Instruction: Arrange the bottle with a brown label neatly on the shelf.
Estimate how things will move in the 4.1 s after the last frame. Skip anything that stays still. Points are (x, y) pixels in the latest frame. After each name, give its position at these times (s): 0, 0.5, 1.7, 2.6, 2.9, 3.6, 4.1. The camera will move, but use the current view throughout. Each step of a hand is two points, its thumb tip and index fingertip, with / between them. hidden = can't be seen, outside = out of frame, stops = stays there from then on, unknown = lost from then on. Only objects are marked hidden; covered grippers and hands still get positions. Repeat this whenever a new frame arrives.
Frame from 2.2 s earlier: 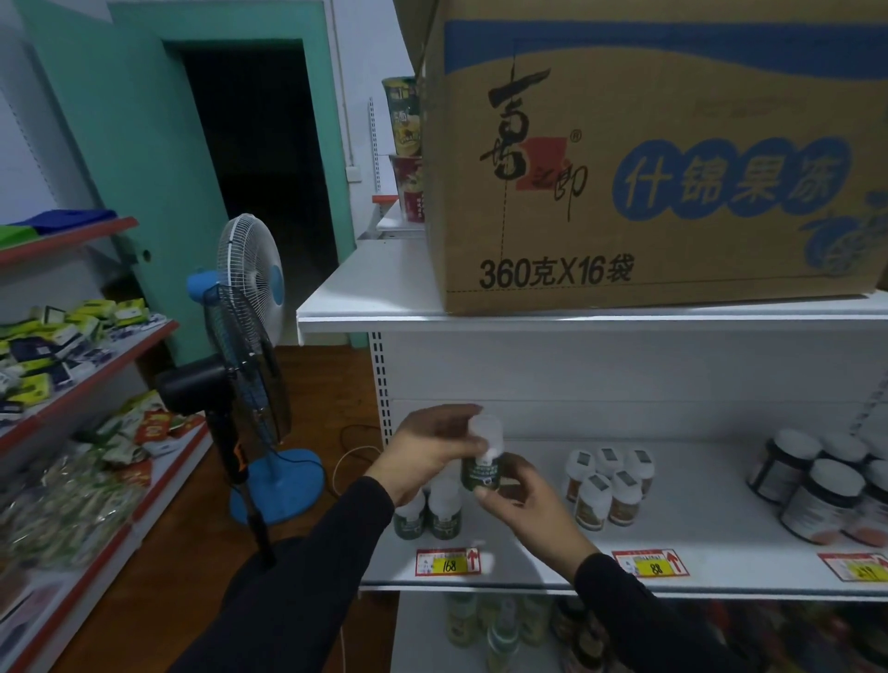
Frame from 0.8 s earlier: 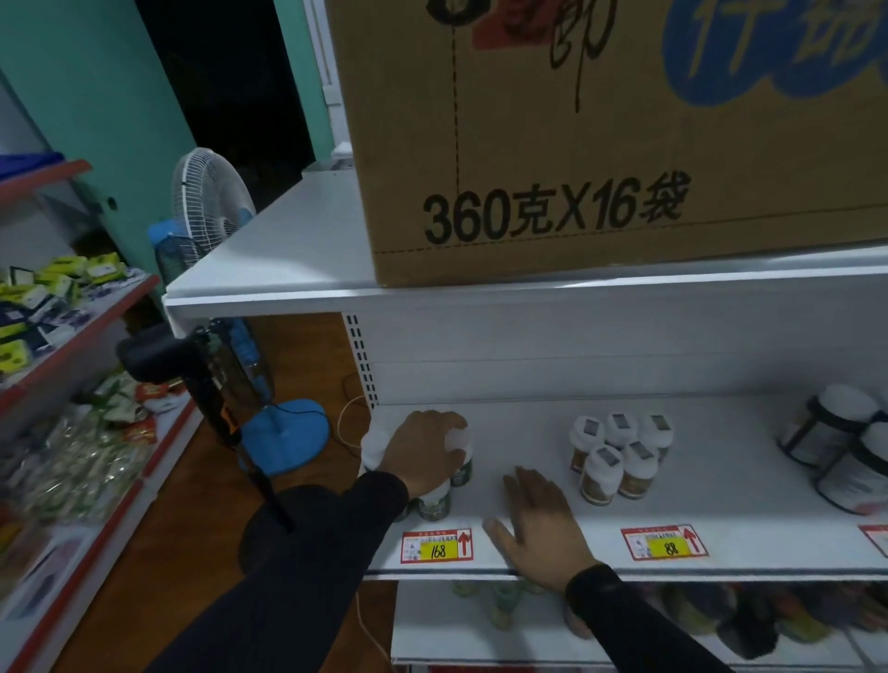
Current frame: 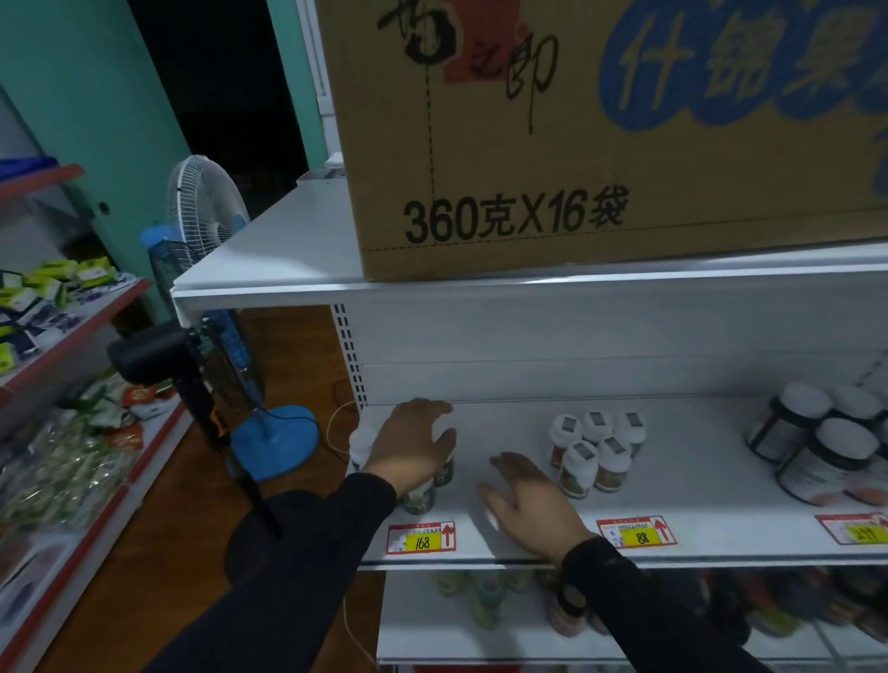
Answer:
white bottle with brown label: (577, 470) (577, 470) (571, 469) (623, 438) (627, 436) (623, 433) (624, 427)
left hand: (454, 422)/(451, 397) (528, 426)/(516, 404) (582, 459)/(566, 449) (610, 404)/(606, 390) (624, 397)/(607, 393) (618, 392)/(600, 388) (614, 392)/(610, 389)
right hand: (481, 483)/(490, 451) (615, 443)/(617, 416) (669, 476)/(655, 445) (640, 465)/(640, 443) (635, 468)/(639, 430) (630, 465)/(638, 427) (648, 442)/(625, 436)

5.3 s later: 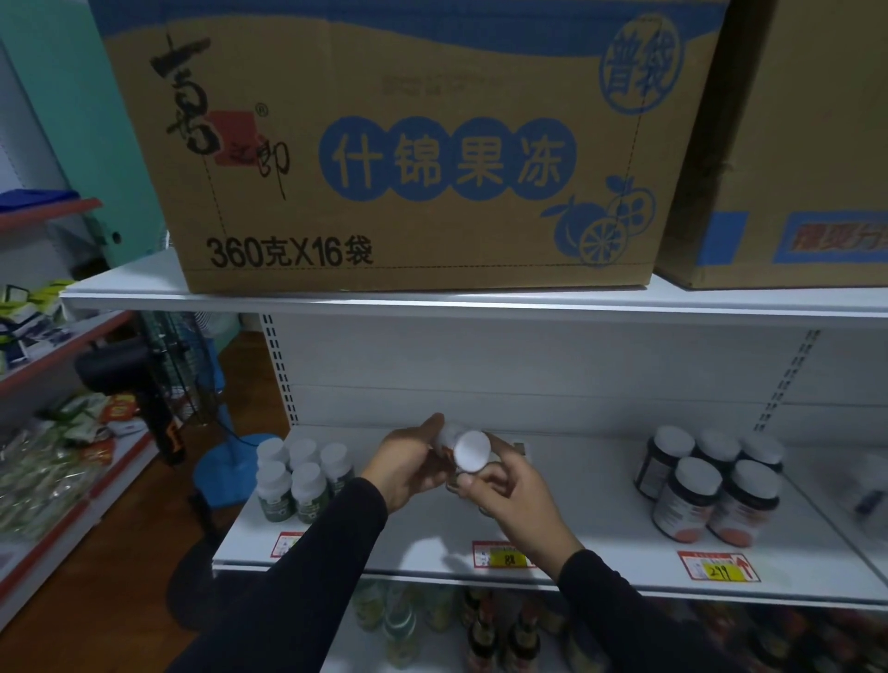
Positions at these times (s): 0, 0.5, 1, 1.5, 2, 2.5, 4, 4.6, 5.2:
white bottle with brown label: (468, 450) (490, 448) (486, 439) (486, 450) (511, 453) (570, 470) hidden hidden hidden
left hand: (444, 414)/(453, 434) (499, 463)/(495, 425) (466, 407)/(471, 407) (476, 420)/(476, 420) (491, 415)/(500, 425) (572, 451)/(567, 440) unknown
right hand: (458, 478)/(470, 435) (478, 472)/(485, 436) (488, 456)/(485, 437) (505, 458)/(484, 457) (526, 473)/(512, 460) (589, 496)/(583, 474) unknown

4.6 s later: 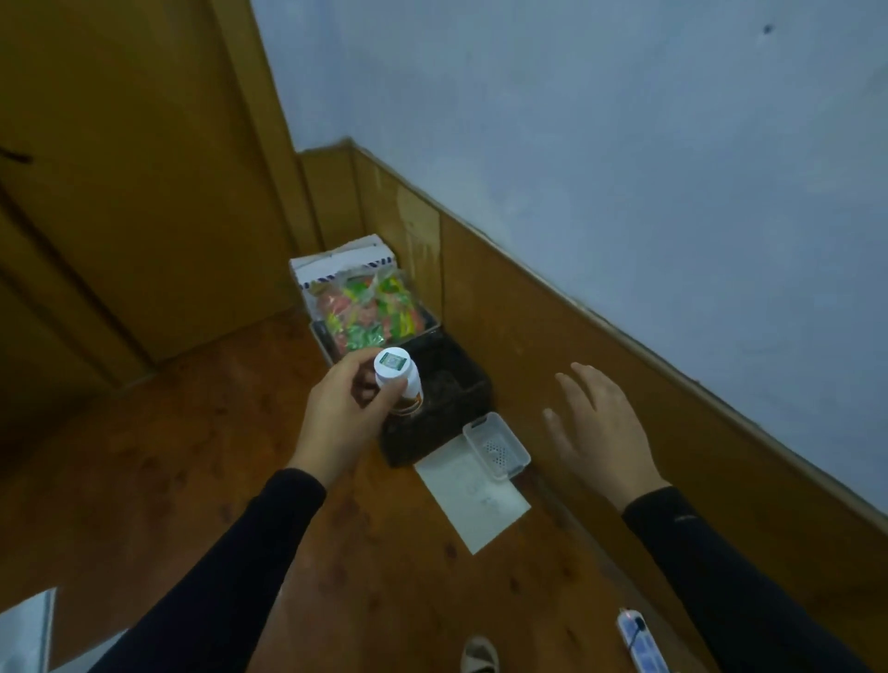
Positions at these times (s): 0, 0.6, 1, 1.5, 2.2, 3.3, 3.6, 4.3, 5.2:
white bottle with brown label: (398, 380) (455, 276) (475, 327) (481, 417) (494, 425) (458, 271) hidden hidden hidden
left hand: (400, 380)/(390, 352) (455, 281)/(459, 268) (474, 332)/(478, 322) (481, 421)/(482, 416) (493, 426)/(494, 417) (529, 227)/(541, 232) (662, 252)/(694, 263) unknown
right hand: (550, 415)/(565, 380) (515, 321)/(531, 320) (508, 353)/(520, 356) (500, 445)/(510, 445) (508, 450)/(528, 450) (571, 259)/(603, 260) (719, 345)/(816, 364) unknown

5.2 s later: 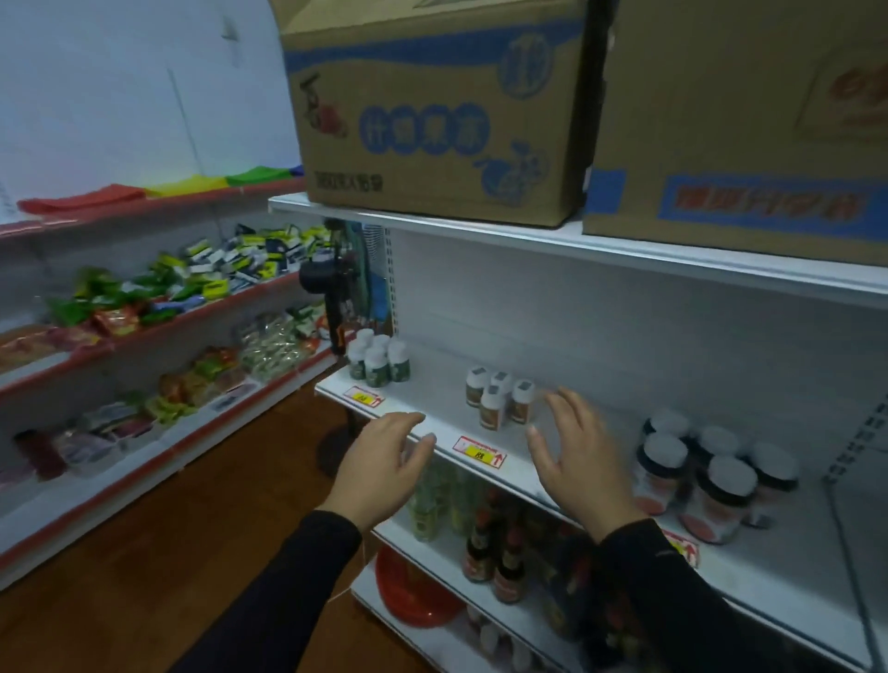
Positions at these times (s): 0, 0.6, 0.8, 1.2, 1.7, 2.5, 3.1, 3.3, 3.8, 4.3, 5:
white bottle with brown label: (493, 408) (493, 408) (497, 401) (487, 398) (492, 389) (492, 380) (495, 376) (497, 374) (498, 374) (495, 379) (497, 387)
left hand: (432, 433)/(423, 410) (498, 392)/(487, 386) (500, 397)/(496, 391) (487, 369)/(480, 373) (485, 347)/(487, 359) (477, 341)/(482, 344) (478, 337)/(480, 341) (479, 334)/(483, 340) (480, 334)/(484, 337) (482, 337)/(484, 340) (482, 347)/(487, 365)
right hand: (532, 430)/(545, 403) (511, 420)/(534, 405) (518, 421)/(541, 410) (495, 406)/(514, 391) (470, 391)/(487, 378) (479, 382)/(486, 369) (477, 379)/(490, 364) (478, 378)/(496, 363) (481, 376)/(496, 363) (474, 384)/(489, 367) (497, 371)/(482, 383)

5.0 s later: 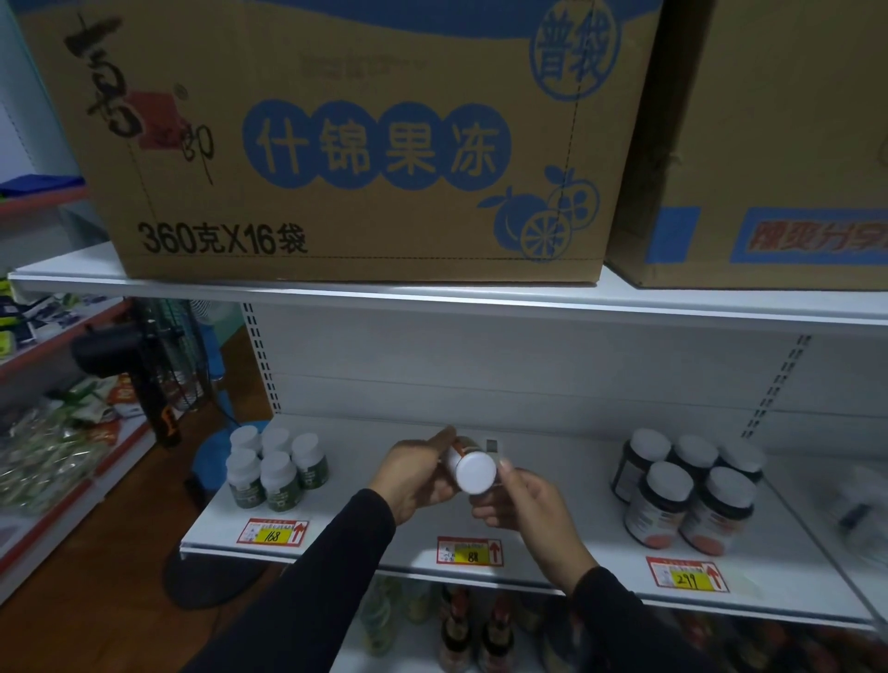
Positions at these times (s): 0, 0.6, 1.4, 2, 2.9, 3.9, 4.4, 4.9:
white bottle with brown label: (470, 465) (484, 460) (462, 493) (460, 487) (458, 495) stops
white bottle with brown label: (431, 469) (431, 469) (431, 469) (431, 469) (421, 462) (465, 454) (470, 458) (468, 449)
left hand: (455, 428)/(466, 448) (493, 472)/(489, 438) (469, 485)/(469, 457) (460, 479)/(464, 454) (426, 448)/(415, 432) (454, 419)/(457, 427) (463, 419)/(454, 423) (456, 415)/(451, 416)
right hand: (499, 462)/(477, 479) (471, 496)/(480, 462) (503, 507)/(520, 480) (509, 507)/(526, 515) (507, 511)/(520, 483) (455, 484)/(468, 451) (459, 486)/(476, 449) (462, 482)/(475, 449)

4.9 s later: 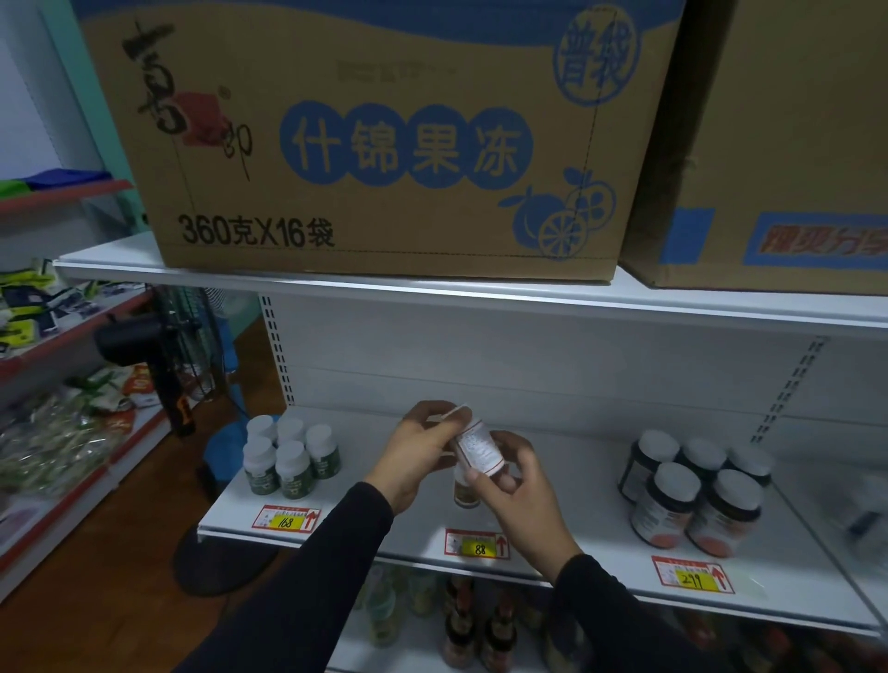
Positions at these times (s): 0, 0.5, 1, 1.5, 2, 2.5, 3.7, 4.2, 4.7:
white bottle with brown label: (477, 444) (478, 439) (477, 438) (473, 440) (465, 440) (474, 436) (439, 450) (444, 463) (444, 463)
left hand: (467, 409)/(462, 410) (470, 405)/(464, 404) (467, 404)/(464, 402) (459, 400)/(461, 417) (454, 405)/(461, 414) (484, 449)/(480, 416) (442, 450)/(436, 429) (461, 425)/(453, 403) (475, 425)/(467, 414)
right hand: (472, 474)/(486, 443) (475, 468)/(488, 434) (475, 469)/(486, 434) (474, 459)/(483, 422) (463, 470)/(473, 425) (462, 463)/(472, 425) (511, 500)/(525, 480) (510, 504)/(527, 495) (514, 492)/(527, 474)

